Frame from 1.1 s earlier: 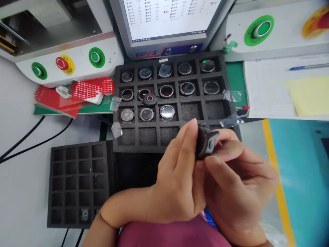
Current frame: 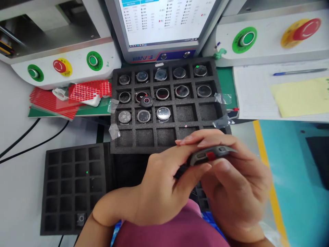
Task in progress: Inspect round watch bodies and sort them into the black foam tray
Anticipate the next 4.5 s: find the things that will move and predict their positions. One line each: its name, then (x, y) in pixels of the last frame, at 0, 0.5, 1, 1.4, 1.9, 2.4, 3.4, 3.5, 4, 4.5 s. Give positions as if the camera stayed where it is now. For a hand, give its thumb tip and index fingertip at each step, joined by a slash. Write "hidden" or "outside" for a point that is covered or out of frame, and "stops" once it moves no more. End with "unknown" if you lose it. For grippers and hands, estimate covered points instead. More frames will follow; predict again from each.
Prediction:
black round watch body: (210, 155) (211, 163) (208, 170) (193, 156) (196, 157) (189, 170) (176, 166) (180, 166) (216, 126) hidden
black round watch body: (147, 102) (147, 102) (147, 102) (147, 102) (147, 102) (147, 102) (147, 102) (147, 102) (144, 100) (147, 85)
left hand: (215, 164)/(217, 155) (206, 170)/(208, 160) (193, 171)/(208, 153) (185, 160)/(194, 146) (190, 159)/(198, 142) (184, 172)/(194, 157) (175, 164)/(176, 178) (176, 161)/(178, 175) (144, 110)/(144, 95) (143, 104)/(147, 96)
right hand: (211, 159)/(199, 149) (209, 166)/(203, 160) (203, 165)/(205, 173) (190, 159)/(186, 152) (198, 158)/(196, 156) (192, 172)/(189, 173) (177, 195)/(165, 144) (178, 193)/(168, 145) (201, 135)/(215, 112) unknown

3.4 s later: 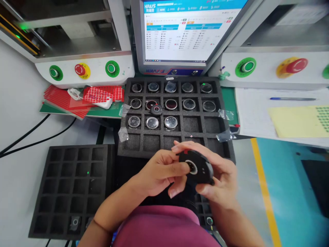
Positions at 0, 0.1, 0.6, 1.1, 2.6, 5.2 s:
black round watch body: (196, 167) (198, 168) (225, 137) hidden (207, 109) (178, 86)
black round watch body: (156, 110) (156, 110) (159, 108) (162, 98) hidden (167, 79)
left hand: (194, 166)/(189, 181) (193, 164)/(189, 179) (154, 117)/(156, 103) (155, 111)/(159, 104) (191, 172)/(209, 162) unknown
right hand: (195, 194)/(185, 148) (194, 193)/(186, 149) (210, 144)/(225, 125) unknown

